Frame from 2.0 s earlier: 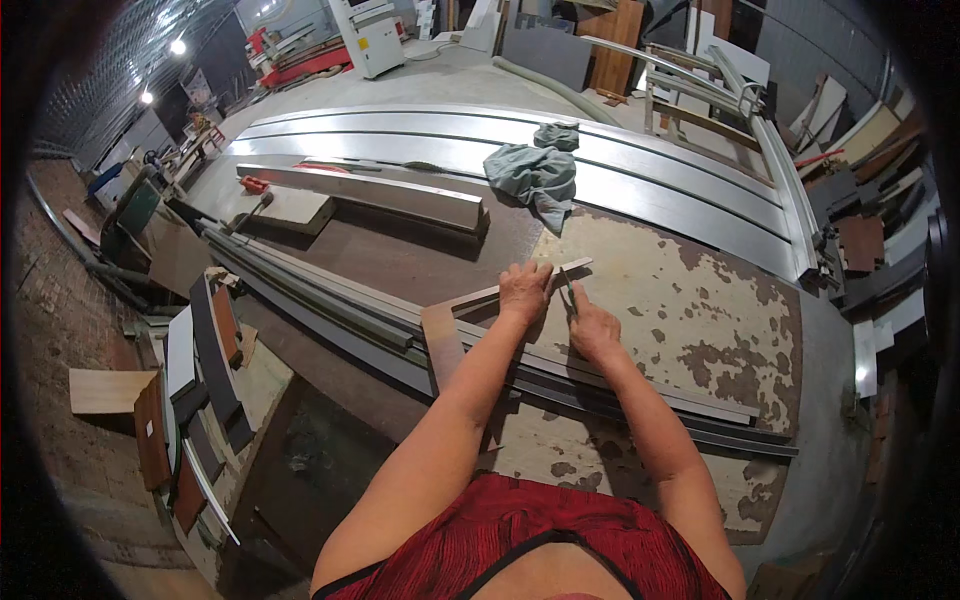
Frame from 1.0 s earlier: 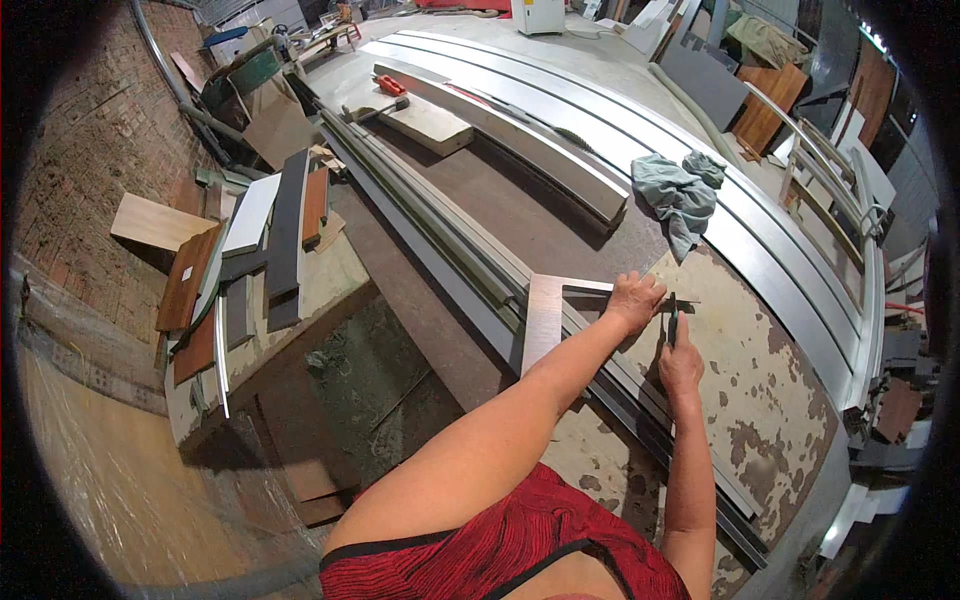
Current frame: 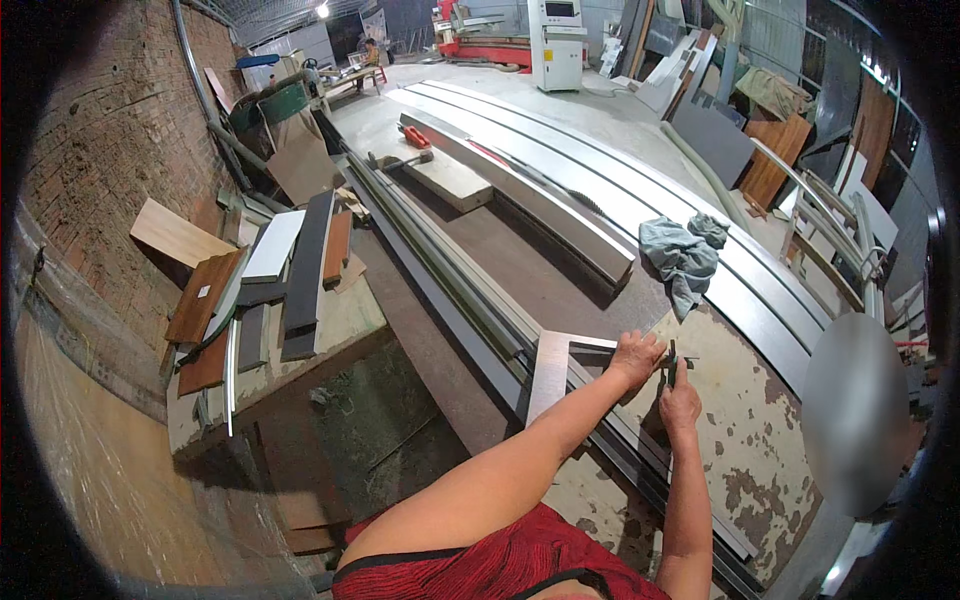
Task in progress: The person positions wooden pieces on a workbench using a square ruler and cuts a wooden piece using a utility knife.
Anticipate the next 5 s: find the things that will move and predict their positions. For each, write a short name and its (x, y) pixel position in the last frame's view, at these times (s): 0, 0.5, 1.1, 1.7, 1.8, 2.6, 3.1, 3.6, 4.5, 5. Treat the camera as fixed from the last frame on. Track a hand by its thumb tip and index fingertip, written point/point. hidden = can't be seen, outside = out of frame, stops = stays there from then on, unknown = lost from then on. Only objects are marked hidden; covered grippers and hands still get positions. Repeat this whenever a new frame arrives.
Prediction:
green and black utility knife: (672, 367) (667, 360) (663, 362) (663, 364) (662, 372) (666, 389) (657, 399) stops
left hand: (661, 358)/(663, 346) (657, 353)/(656, 343) (655, 356)/(655, 345) (654, 356)/(654, 346) (654, 355)/(654, 345) (655, 353)/(653, 344) (654, 359)/(657, 340) (569, 356)/(568, 323) (571, 356)/(565, 318) (423, 346)/(419, 332)
right hand: (667, 387)/(681, 357) (663, 382)/(675, 356) (661, 385)/(676, 356) (659, 389)/(675, 360) (658, 395)/(674, 367) (662, 409)/(678, 380) (650, 416)/(666, 392) (645, 412)/(667, 394) (644, 411)/(667, 399) (644, 412)/(667, 403)

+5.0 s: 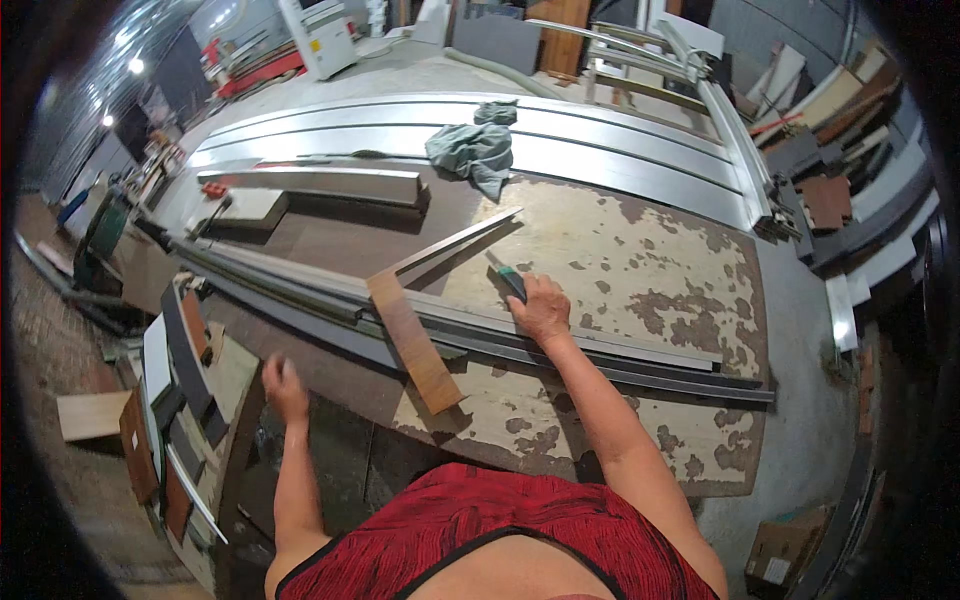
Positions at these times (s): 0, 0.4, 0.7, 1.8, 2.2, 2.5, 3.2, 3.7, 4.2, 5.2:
L-shaped wooden piece: (384, 285) (384, 285) (384, 285) (384, 285) (384, 285) (384, 286) (388, 282) (404, 285) (399, 285) (372, 274)
green and black utility knife: (510, 277) (513, 284) (517, 285) (548, 280) (534, 285) (525, 284) (552, 260) (556, 299) (536, 294) (556, 307)
left hand: (293, 365)/(284, 356) (366, 457)/(363, 445) (409, 428)/(413, 415) (337, 322)/(335, 308) (402, 325)/(402, 304) (402, 336)/(404, 315) (413, 333)/(413, 313) (414, 363)/(426, 315) (415, 346)/(433, 317) (320, 270)/(321, 250)
right hand: (510, 300)/(527, 280) (516, 304)/(531, 284) (520, 304)/(536, 290) (549, 295)/(559, 279) (531, 302)/(542, 281) (524, 303)/(539, 286) (542, 283)/(559, 275) (536, 315)/(553, 309) (530, 314)/(550, 311) (543, 324)/(562, 318)

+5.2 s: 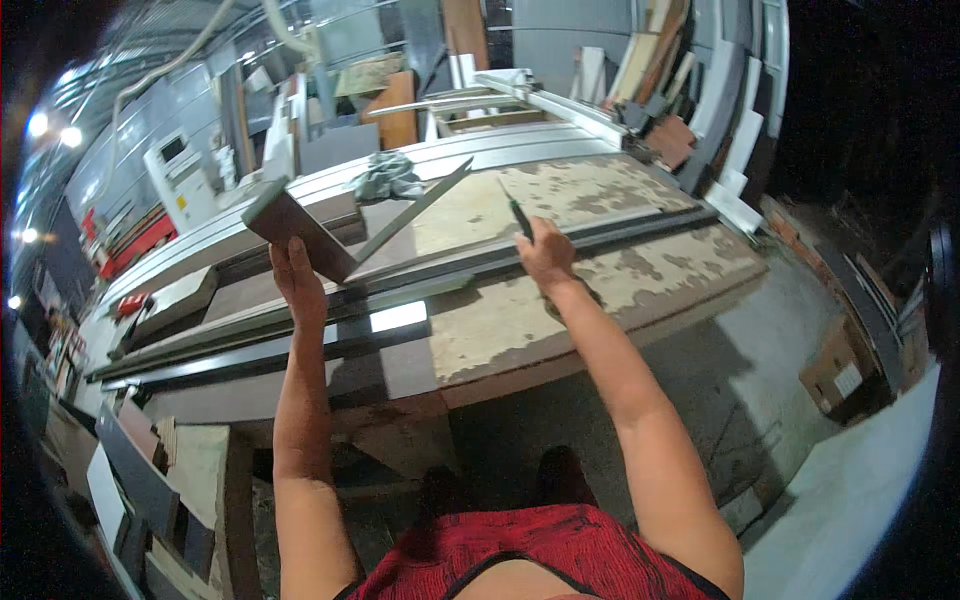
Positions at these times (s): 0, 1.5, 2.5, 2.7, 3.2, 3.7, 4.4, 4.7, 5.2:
L-shaped wooden piece: (339, 267) (319, 334) (338, 310) (348, 329) (339, 311) (346, 308) (349, 314) stops
green and black utility knife: (519, 214) (498, 224) (512, 218) (511, 219) (503, 226) (505, 237) (513, 257) (509, 247) (511, 248)
left hand: (295, 242)/(291, 227) (317, 261)/(286, 249) (470, 258)/(463, 256) (472, 260)/(464, 257) (480, 260)/(466, 253) (478, 252)/(475, 253) stops
right hand: (516, 234)/(527, 224) (491, 244)/(508, 234) (517, 236)/(518, 207) (514, 238)/(515, 204) (513, 243)/(510, 212) (517, 251)/(508, 217) (524, 275)/(516, 244) (520, 259)/(511, 236) (522, 260)/(512, 235)

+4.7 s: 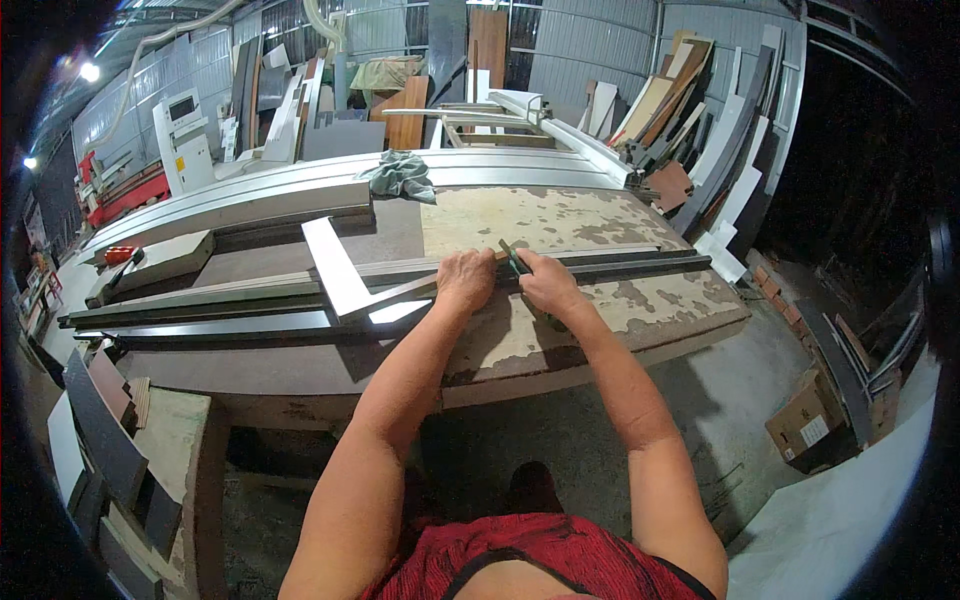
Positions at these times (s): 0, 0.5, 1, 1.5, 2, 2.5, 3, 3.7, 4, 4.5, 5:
green and black utility knife: (516, 262) (518, 264) (514, 262) (514, 262) (516, 263) (516, 264) (517, 265) (516, 270) (519, 274) (522, 277) (526, 284)
right hand: (526, 275)/(519, 252) (527, 277)/(520, 252) (527, 277)/(517, 250) (525, 275)/(516, 252) (525, 277)/(517, 251) (527, 277)/(519, 252) (529, 279)/(520, 252) (529, 287)/(523, 258) (530, 290)/(525, 261) (530, 291)/(526, 262) (538, 297)/(534, 266)

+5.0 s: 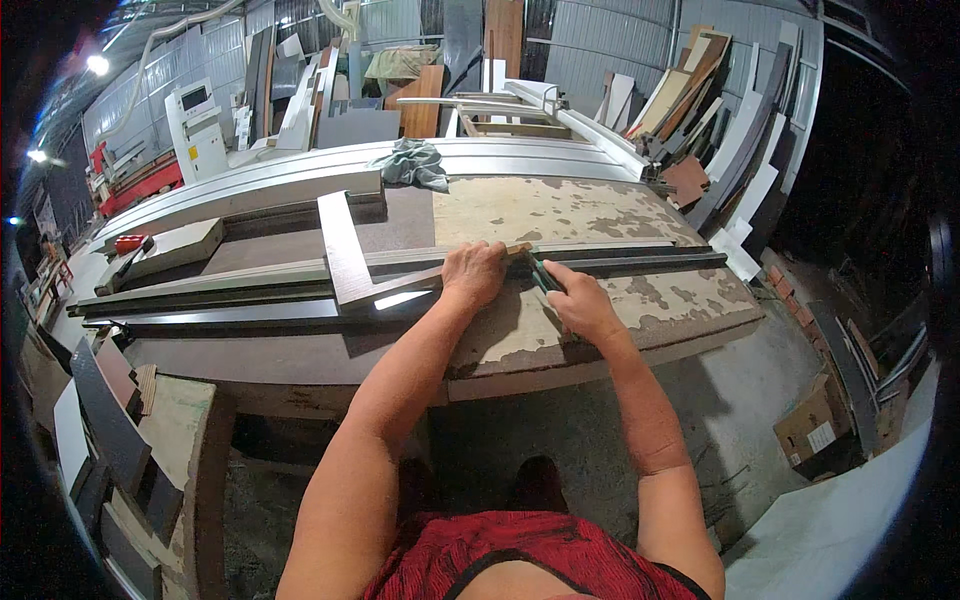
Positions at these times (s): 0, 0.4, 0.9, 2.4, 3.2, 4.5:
green and black utility knife: (543, 276) (545, 259) (540, 260) (537, 270) (533, 267) (529, 257)
right hand: (554, 290)/(552, 258) (553, 276)/(552, 249) (548, 282)/(547, 250) (547, 290)/(542, 254) (546, 281)/(537, 258) (542, 273)/(534, 246)

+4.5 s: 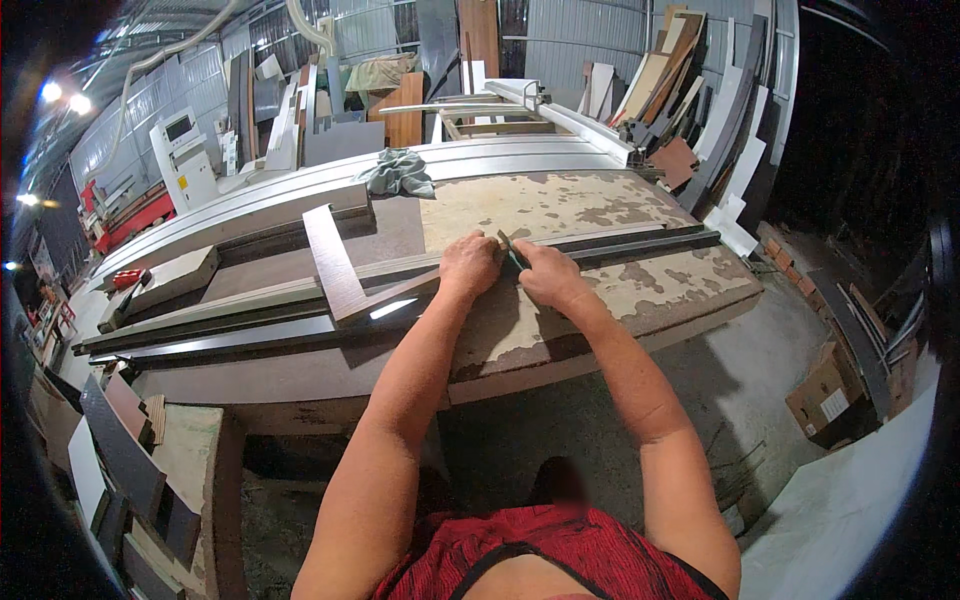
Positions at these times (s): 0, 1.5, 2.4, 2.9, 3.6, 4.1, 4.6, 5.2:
green and black utility knife: (516, 255) (517, 255) (528, 268) (527, 271) (518, 257) (524, 262) stops

